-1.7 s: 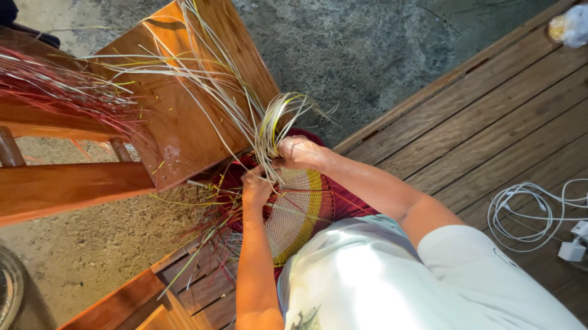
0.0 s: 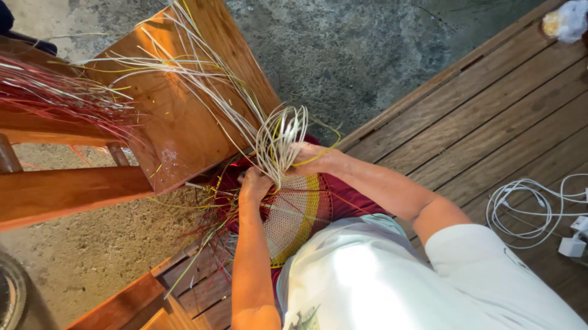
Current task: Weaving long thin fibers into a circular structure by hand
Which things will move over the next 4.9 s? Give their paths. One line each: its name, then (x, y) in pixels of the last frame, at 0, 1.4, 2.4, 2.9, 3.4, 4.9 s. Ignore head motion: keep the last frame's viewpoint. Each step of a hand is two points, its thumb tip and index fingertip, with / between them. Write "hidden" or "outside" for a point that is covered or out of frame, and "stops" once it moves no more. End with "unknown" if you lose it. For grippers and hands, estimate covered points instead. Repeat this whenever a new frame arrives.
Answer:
right hand: (285, 175)/(286, 164) (289, 182)/(286, 167) (277, 177)/(288, 165) (276, 162)/(284, 153) (285, 175)/(289, 166) (279, 161)/(284, 153)

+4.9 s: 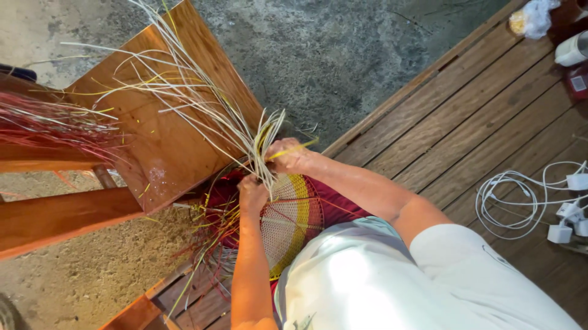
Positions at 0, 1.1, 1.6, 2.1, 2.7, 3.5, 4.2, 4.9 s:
left hand: (268, 181)/(269, 176) (261, 180)/(265, 174) (262, 172)/(271, 168) (266, 172)/(268, 167) (273, 177)/(271, 176) (260, 178)/(264, 171) (261, 171)/(266, 173) (264, 175)/(267, 169)

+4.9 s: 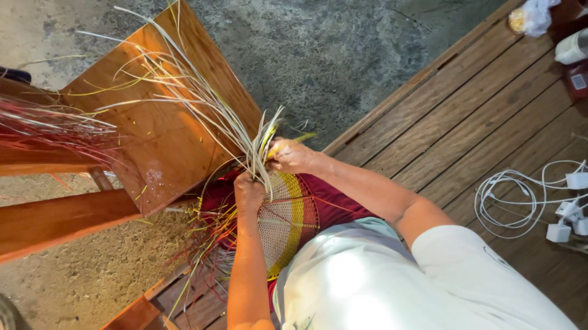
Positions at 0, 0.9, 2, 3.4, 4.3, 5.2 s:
left hand: (263, 177)/(266, 170) (268, 177)/(267, 176) (268, 174)/(269, 171) (265, 172)/(267, 168) (268, 170)/(270, 167) (274, 168)/(265, 157)
right hand: (266, 168)/(274, 164) (263, 164)/(261, 157) (268, 162)/(267, 157) (269, 161)/(268, 157) (271, 157)/(272, 158) (264, 184)/(274, 171)

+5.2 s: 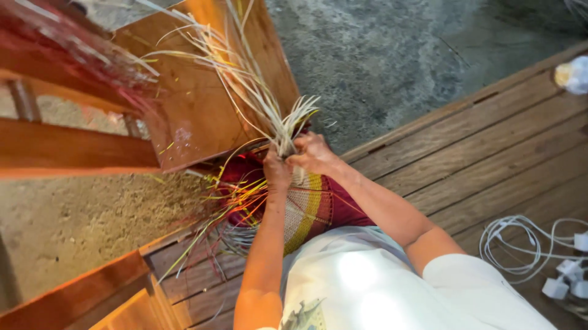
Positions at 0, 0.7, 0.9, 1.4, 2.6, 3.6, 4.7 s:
circular woven fiber piece: (300, 204) (299, 209) (293, 211) (294, 218) (291, 224) (290, 221) (290, 213)
bundle of long cream fibers: (272, 117) (268, 134) (262, 138) (262, 136) (297, 173) (307, 171) (272, 151)
left hand: (292, 157)/(286, 143) (290, 154)/(285, 145) (277, 150)/(276, 135) (268, 144)/(267, 137) (256, 132)/(256, 126) (229, 128)/(227, 123) (201, 113)/(204, 120)
right hand: (283, 169)/(295, 158) (300, 177)/(297, 172) (310, 180)/(307, 183) (299, 186)/(303, 188) (369, 220)/(344, 215) (377, 234)/(378, 227) (457, 223)/(450, 237)

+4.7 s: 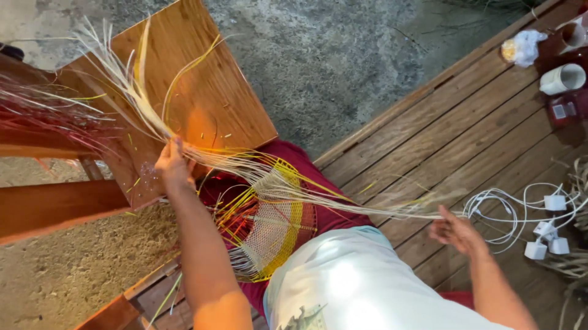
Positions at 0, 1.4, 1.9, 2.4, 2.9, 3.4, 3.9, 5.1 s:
circular woven fiber piece: (277, 223) (277, 221) (277, 222) (276, 221) (272, 212) (275, 210) (276, 213) (289, 221)
bundle of long cream fibers: (243, 167) (246, 88) stops
long yellow fiber strand: hidden hidden hidden hidden (193, 101) (237, 139) (312, 140) (289, 113)
left hand: (169, 137)/(174, 142) (256, 184)/(254, 182) (256, 186)/(253, 182) (246, 183)/(249, 176) (329, 202)/(328, 195) (334, 208)/(332, 204) (330, 208)/(328, 204) (290, 163)/(286, 160)
right hand: (440, 206)/(436, 221) (278, 170)/(270, 155) (286, 161)/(281, 156) (284, 160)/(281, 156) (287, 156)/(287, 151) (282, 152)/(278, 147) (357, 82)/(358, 85) (295, 156)/(293, 156)

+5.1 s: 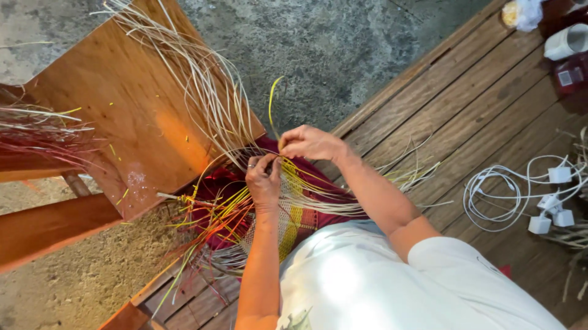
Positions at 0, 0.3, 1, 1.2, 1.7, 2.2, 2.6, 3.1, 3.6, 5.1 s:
long yellow fiber strand: (273, 110) (231, 111) (294, 197) (280, 209) (306, 104) (176, 113) (195, 109) (297, 120) (170, 180) (197, 267)
left hand: (280, 160)/(275, 158) (269, 162)/(263, 158) (267, 154)/(257, 156) (272, 154)/(255, 154) (280, 158)/(275, 155) (272, 161)/(269, 161) (265, 155)/(256, 158) (282, 160)/(270, 159) (270, 159)/(268, 156) (271, 156)/(269, 160)
right hand: (283, 155)/(281, 154) (247, 185)/(244, 182) (271, 150)/(274, 152) (284, 126)/(283, 131) (339, 39)/(341, 35) (254, 161)/(255, 155) (269, 152)/(274, 156) (325, 73)/(323, 74) (245, 157)/(246, 167) (245, 202)/(240, 207)

